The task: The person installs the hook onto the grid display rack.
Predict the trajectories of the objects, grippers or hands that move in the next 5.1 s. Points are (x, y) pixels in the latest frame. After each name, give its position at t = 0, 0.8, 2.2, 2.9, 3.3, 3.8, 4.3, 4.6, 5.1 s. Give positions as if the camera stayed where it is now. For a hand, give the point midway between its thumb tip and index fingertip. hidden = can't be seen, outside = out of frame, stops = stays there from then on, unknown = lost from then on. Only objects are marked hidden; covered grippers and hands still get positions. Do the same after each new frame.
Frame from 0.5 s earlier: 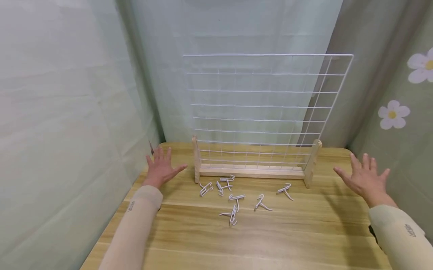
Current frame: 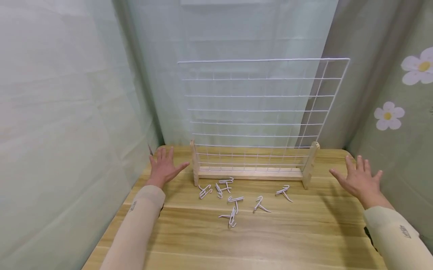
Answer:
left hand: (172, 155) (177, 141) (184, 140) stops
right hand: (334, 163) (330, 163) (296, 180) (286, 190) (283, 193) (279, 193) stops

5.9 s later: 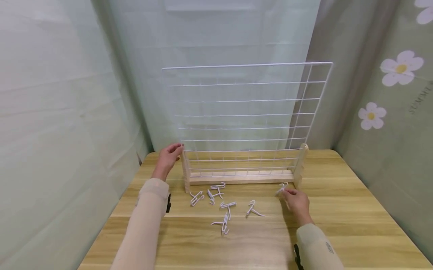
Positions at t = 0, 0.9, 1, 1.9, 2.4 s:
white metal hook: (282, 189) (283, 180) (284, 178) (284, 163) (282, 164)
right hand: (278, 193) (278, 182) (279, 180) (278, 165) (276, 165)

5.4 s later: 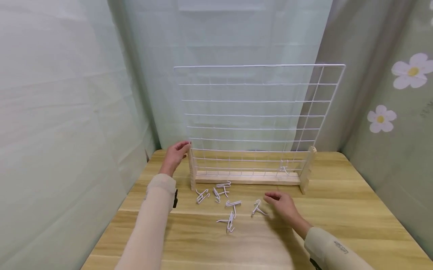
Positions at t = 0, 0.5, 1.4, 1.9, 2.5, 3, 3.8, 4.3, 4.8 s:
white metal hook: (257, 208) (257, 208) (256, 208) (256, 208) (257, 207) (257, 199) (264, 180) (268, 170) (276, 163)
right hand: (258, 197) (254, 208) (251, 211) (251, 212) (251, 210) (252, 202) (258, 182) (262, 172) (270, 163)

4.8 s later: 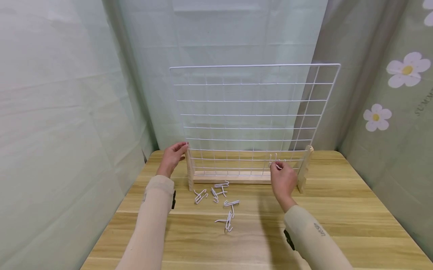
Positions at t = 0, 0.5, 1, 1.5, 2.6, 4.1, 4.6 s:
white metal hook: (273, 163) (278, 148) stops
right hand: (267, 163) (272, 150) (273, 147) (270, 151) (260, 167) (226, 213) (220, 224)

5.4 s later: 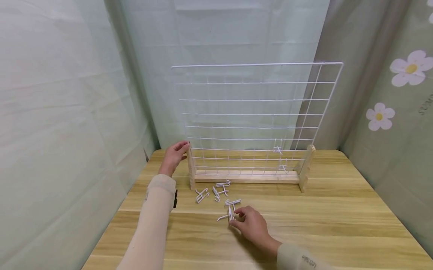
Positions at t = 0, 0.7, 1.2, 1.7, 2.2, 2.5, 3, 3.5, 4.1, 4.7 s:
white metal hook: (229, 215) (232, 208) (232, 208) (231, 207) (235, 207) (237, 207) (238, 206) (238, 205) (245, 193) (252, 176)
right hand: (225, 219) (237, 202) (230, 209) (224, 211) (229, 210) (231, 211) (232, 210) (233, 209) (239, 197) (245, 178)

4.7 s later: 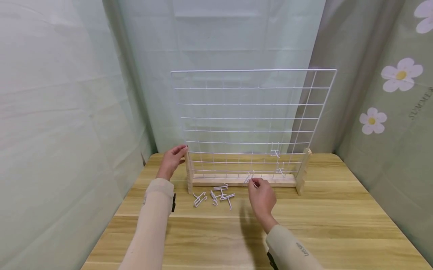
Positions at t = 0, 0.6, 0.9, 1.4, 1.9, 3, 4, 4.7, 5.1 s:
white metal hook: (250, 178) (257, 163) (265, 155) (282, 145) (294, 144) (294, 147) (290, 151) stops
right hand: (243, 181) (250, 165) (258, 157) (274, 147) (289, 146) (288, 149) (284, 157) (288, 162) (287, 165)

